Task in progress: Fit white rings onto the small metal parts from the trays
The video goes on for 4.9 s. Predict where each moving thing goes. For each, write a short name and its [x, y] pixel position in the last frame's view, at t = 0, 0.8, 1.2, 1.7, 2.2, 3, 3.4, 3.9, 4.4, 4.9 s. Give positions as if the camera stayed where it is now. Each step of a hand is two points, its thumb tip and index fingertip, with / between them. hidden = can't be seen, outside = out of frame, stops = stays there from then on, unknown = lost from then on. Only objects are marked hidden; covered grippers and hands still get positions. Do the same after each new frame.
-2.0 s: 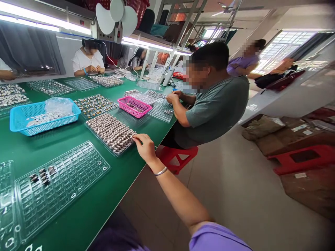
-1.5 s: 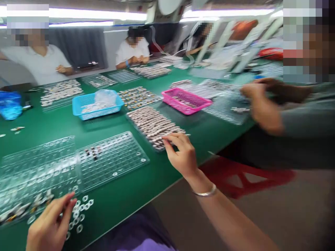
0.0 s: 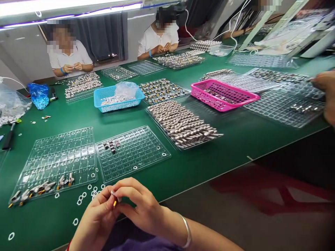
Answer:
white earbud body with yellow-tabbed component: [115, 199] [123, 197] [128, 204] [134, 214] [137, 217] [144, 177] [143, 195] [144, 208] [141, 201] [136, 202]
small white ring: [113, 193] [122, 200] [123, 205] [128, 224] [128, 227] [135, 179] [133, 197] [135, 208] [133, 202] [129, 203]
small round earbud speaker cap: hidden hidden hidden hidden hidden [113, 145] [124, 181] [124, 192] [127, 202] [127, 204]
left hand: [119, 199]/[120, 191] [119, 206]/[118, 201] [120, 209]/[119, 207] [128, 221]/[124, 225] [112, 223]/[126, 231] [115, 148]/[114, 150] [123, 183]/[127, 179] [123, 197]/[127, 188] [130, 208]/[129, 198] [129, 210]/[128, 201]
right hand: [116, 203]/[112, 200] [125, 205]/[126, 203] [129, 203]/[125, 207] [130, 223]/[131, 225] [131, 225]/[132, 228] [137, 178]/[139, 182] [137, 200]/[136, 200] [140, 210]/[139, 216] [137, 202]/[138, 206] [133, 204]/[136, 208]

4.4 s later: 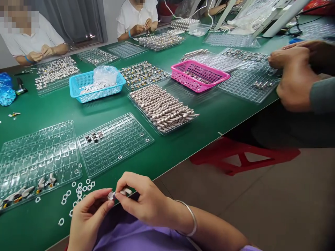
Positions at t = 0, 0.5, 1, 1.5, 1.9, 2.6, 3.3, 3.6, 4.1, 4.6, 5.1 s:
white earbud body with yellow-tabbed component: [124, 193] [119, 195] [119, 196] [118, 195] [117, 193] [117, 193] [115, 196] [115, 194] [112, 196] [112, 200] [110, 199]
small round earbud speaker cap: [110, 197] [110, 199] [109, 199] [108, 199] [108, 198] [107, 198] [106, 200] [107, 201] [106, 196] [109, 188] [110, 187]
left hand: [114, 201]/[112, 192] [113, 204]/[111, 195] [111, 203]/[110, 195] [111, 203]/[110, 195] [107, 202]/[107, 194] [108, 203]/[107, 195] [106, 206]/[106, 198] [106, 207]/[108, 201] [103, 197]/[108, 191] [105, 196]/[104, 190] [108, 199]/[103, 202]
right hand: [119, 196]/[120, 200] [116, 198]/[118, 202] [115, 199]/[116, 203] [115, 197]/[116, 202] [113, 197]/[115, 201] [112, 196]/[115, 201] [111, 199]/[113, 198] [109, 203]/[110, 203] [111, 196]/[106, 199] [114, 205]/[109, 193] [112, 204]/[112, 191]

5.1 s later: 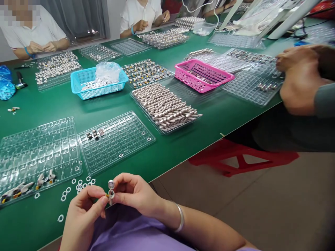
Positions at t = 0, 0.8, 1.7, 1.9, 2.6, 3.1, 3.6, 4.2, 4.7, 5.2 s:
white earbud body with yellow-tabbed component: [111, 197] [112, 196] [114, 199] [117, 200] [113, 194] [112, 194] [113, 196] [113, 203] stops
small round earbud speaker cap: [111, 185] [111, 187] [116, 200] [118, 199] [111, 193] [111, 192] [112, 196] [111, 203] stops
left hand: [108, 197]/[104, 199] [112, 195]/[108, 198] [111, 202]/[114, 196] [109, 201]/[113, 195] [108, 200]/[112, 193] [108, 200]/[111, 194] [110, 204]/[112, 198] [114, 204]/[117, 212] [112, 205]/[115, 226] [112, 208]/[114, 226]
right hand: [113, 202]/[113, 189] [113, 206]/[113, 191] [116, 193]/[113, 190] [114, 209]/[116, 197] [118, 196]/[112, 198] [117, 200]/[110, 197] [117, 200]/[112, 198] [117, 206]/[114, 206] [118, 206]/[112, 206] [120, 207]/[113, 210]

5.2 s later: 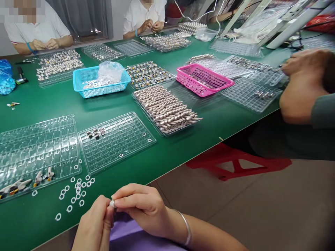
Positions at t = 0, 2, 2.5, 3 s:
white earbud body with yellow-tabbed component: [113, 205] [121, 225] [124, 226] [123, 216]
small round earbud speaker cap: [112, 204] [120, 221] [123, 223] [123, 211]
right hand: [120, 207]/[113, 209] [122, 214]/[128, 232] [126, 217]/[125, 225] [125, 218]/[123, 213]

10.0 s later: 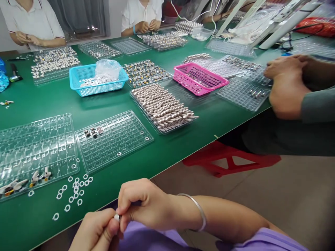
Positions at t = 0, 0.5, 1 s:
white earbud body with yellow-tabbed component: [117, 220] [111, 210] [105, 200]
small round earbud speaker cap: [117, 218] [110, 207] [103, 196]

